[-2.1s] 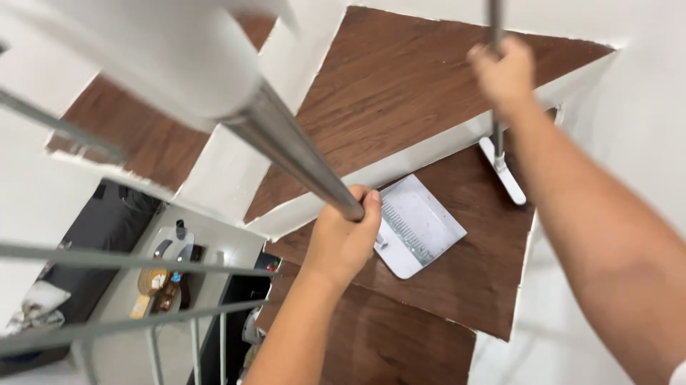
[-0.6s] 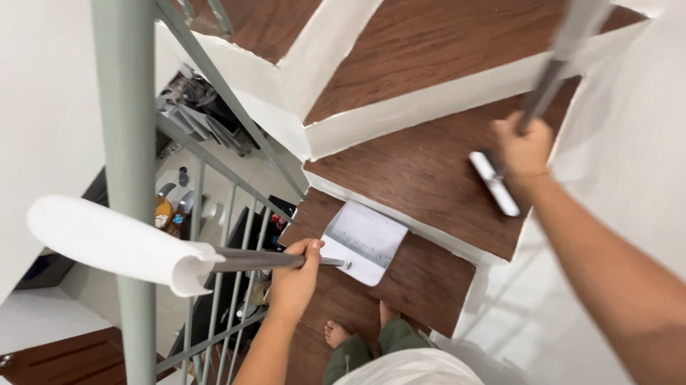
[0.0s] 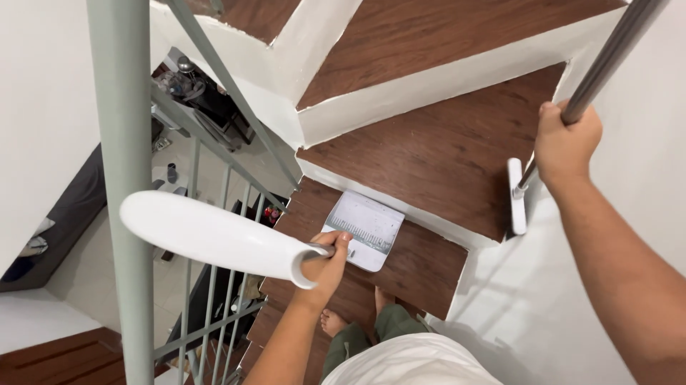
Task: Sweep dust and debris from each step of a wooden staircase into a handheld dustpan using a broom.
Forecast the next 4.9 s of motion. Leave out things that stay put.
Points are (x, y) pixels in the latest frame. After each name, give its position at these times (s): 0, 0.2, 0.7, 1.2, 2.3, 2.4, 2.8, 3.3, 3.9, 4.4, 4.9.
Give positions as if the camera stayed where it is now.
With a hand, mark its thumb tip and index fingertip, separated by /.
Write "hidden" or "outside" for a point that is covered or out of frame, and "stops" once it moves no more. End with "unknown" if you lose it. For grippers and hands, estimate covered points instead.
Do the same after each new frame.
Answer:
white long-handled dustpan: (364, 231) (370, 240) (378, 250) (383, 247) (368, 246) (364, 248) (361, 242) (362, 227) (366, 233) (359, 239) (349, 239)
white broom with metal handle: (519, 192) (465, 207) (502, 180) (448, 192) (504, 168) (527, 169) (441, 181) (538, 117) (407, 179) (437, 170) (383, 196)
left hand: (345, 237)/(348, 238) (352, 246)/(352, 247) (360, 257)/(361, 258) (358, 245)/(358, 245) (340, 243)/(342, 242) (336, 245)/(337, 244) (328, 239)/(328, 238) (333, 238)/(334, 241) (335, 232)/(334, 234) (335, 233)/(335, 236) (318, 231)/(320, 234)
right hand: (548, 106)/(552, 116) (500, 116)/(505, 123) (581, 95)/(580, 109) (525, 95)/(528, 106) (625, 78)/(627, 88) (596, 84)/(596, 95) (446, 84)/(452, 94) (527, 70)/(532, 80) (401, 113)/(410, 124) (420, 115)/(428, 121) (442, 98)/(448, 118)

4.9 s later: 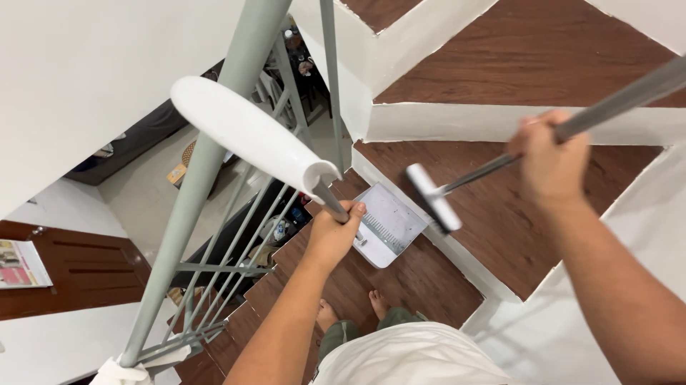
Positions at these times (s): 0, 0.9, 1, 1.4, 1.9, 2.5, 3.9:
white long-handled dustpan: (388, 225) (373, 195) (373, 197) (364, 203) (351, 213) (334, 211) (338, 206)
white broom with metal handle: (435, 196) (553, 162) (525, 162) (471, 155) (435, 155) (392, 160) (367, 160)
left hand: (363, 206)/(362, 211) (349, 196)/(347, 202) (348, 194)/(346, 198) (340, 185)/(340, 190) (334, 178)/(333, 181) (322, 176)/(320, 190) (323, 172)/(323, 176)
right hand: (529, 121)/(529, 142) (491, 176)/(500, 175) (467, 188)/(476, 187) (518, 188)/(517, 187) (433, 165)/(438, 164) (419, 208)/(422, 208) (405, 226)/(409, 224)

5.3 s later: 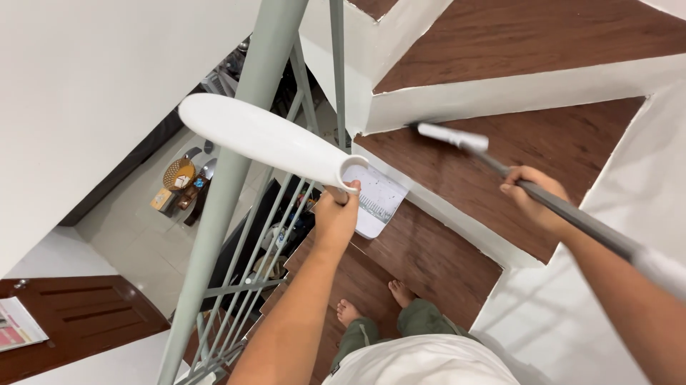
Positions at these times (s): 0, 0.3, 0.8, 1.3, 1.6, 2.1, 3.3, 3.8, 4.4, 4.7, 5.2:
white long-handled dustpan: (375, 203) (377, 204) (371, 210) (377, 216) (375, 218) (379, 214) (357, 209) (366, 207) (372, 197) (375, 203) (378, 202)
white broom with metal handle: (456, 138) (417, 170) (470, 146) (423, 179) (572, 188) (402, 183) (385, 179) (387, 177) (396, 135) (396, 169) (452, 154)
left hand: (358, 183)/(352, 190) (361, 178)/(358, 187) (362, 186)/(360, 200) (369, 188)/(365, 199) (367, 192)/(362, 211) (368, 186)/(362, 203) (338, 180)/(335, 190) (342, 183)/(340, 201) (347, 184)/(345, 199) (346, 186)/(345, 199) (355, 193)/(355, 207)
right hand: (503, 191)/(507, 189) (470, 226)/(472, 227) (509, 196)/(512, 196) (567, 219)/(560, 222) (615, 175)/(613, 183) (476, 167)/(473, 175) (471, 230)/(472, 232) (454, 235)/(458, 233) (442, 198)/(441, 198) (460, 216)/(456, 215) (495, 204)/(491, 207)

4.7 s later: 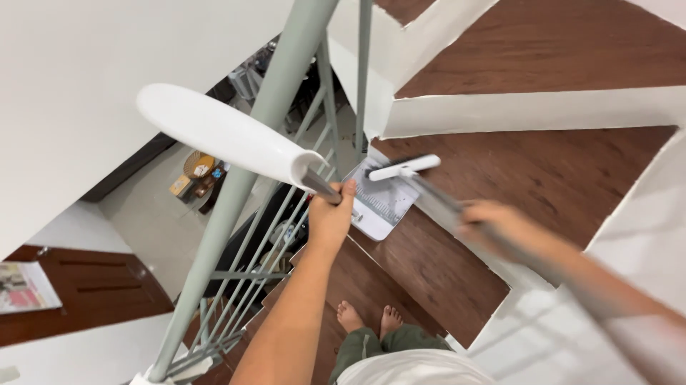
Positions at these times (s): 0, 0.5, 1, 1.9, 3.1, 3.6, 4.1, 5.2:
white long-handled dustpan: (381, 200) (383, 199) (396, 200) (398, 200) (385, 199) (398, 203) (411, 209) (391, 214)
white broom with metal handle: (405, 169) (464, 160) (534, 136) (423, 164) (436, 154) (536, 167) (525, 174) hidden
left hand: (354, 180)/(352, 193) (362, 187)/(361, 202) (370, 185)/(368, 197) (365, 176)/(363, 188) (358, 184)/(357, 201) (363, 199)/(361, 209) (374, 193)/(374, 203) (361, 206)/(361, 215)
right hand: (464, 221)/(460, 219) (503, 213)/(498, 217) (614, 205)/(611, 211) (448, 230)/(454, 234) (520, 215)/(517, 212) (552, 193)/(545, 198) (630, 203)/(618, 203) unknown

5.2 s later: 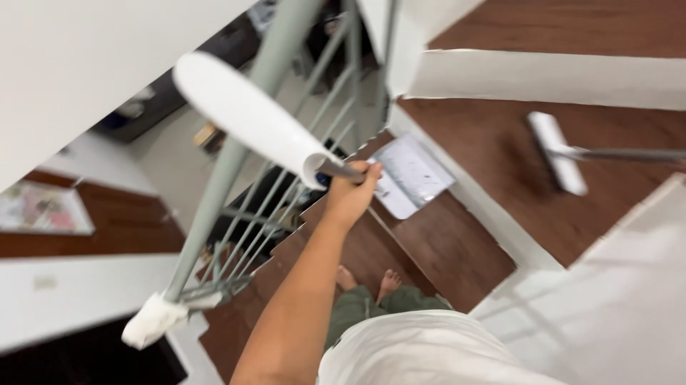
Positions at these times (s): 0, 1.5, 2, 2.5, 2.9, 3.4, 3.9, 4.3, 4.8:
white long-handled dustpan: (407, 176) (393, 203) (366, 225) (348, 255) (360, 253) (355, 253) (367, 252) (367, 255) (365, 261)
white broom with metal handle: hidden hidden (463, 273) (479, 303) (476, 290) (467, 255) (470, 287) (437, 253) (442, 262)
left hand: (377, 164)/(375, 174) (301, 232)/(294, 235) (294, 205)/(301, 218) (282, 224)/(282, 240) (273, 235)/(275, 251) (294, 237)/(295, 249) (312, 239)/(311, 253) (326, 241)/(322, 256) (337, 251)/(333, 265)

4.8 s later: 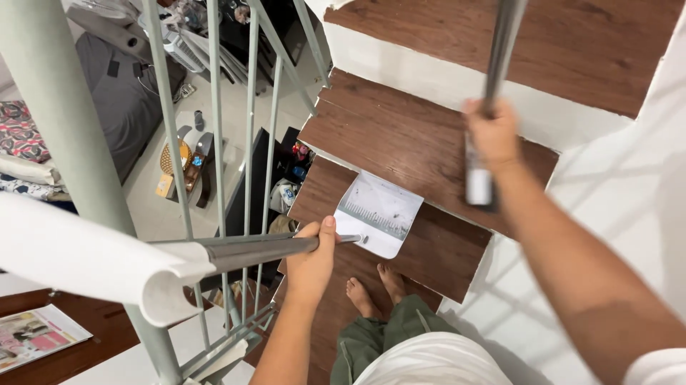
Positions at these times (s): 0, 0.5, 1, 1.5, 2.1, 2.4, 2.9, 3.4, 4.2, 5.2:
white long-handled dustpan: (376, 215) (363, 221) (360, 228) (356, 232) (361, 229) (357, 225) (351, 227) (348, 234) (328, 227) (309, 230)
white broom with metal handle: (479, 171) (486, 138) (413, 182) (539, 187) (471, 181) (492, 202) (433, 155) (376, 188) (436, 154) (429, 130)
left hand: (330, 219)/(335, 242) (320, 223)/(327, 246) (325, 216)/(331, 240) (320, 219)/(326, 241) (321, 214)/(327, 238) (321, 216)/(327, 240) (319, 213)/(325, 238) (317, 205)/(323, 231) (282, 213)/(294, 233) (274, 213)/(282, 239)
right hand: (465, 104)/(473, 114) (483, 91)/(495, 105) (397, 139)/(408, 150) (550, 104)/(560, 118) (536, 82)/(546, 104) (515, 117)/(517, 132) (454, 96)/(461, 116) (363, 152)/(374, 163) (376, 150)/(379, 149) (430, 97)/(439, 107)

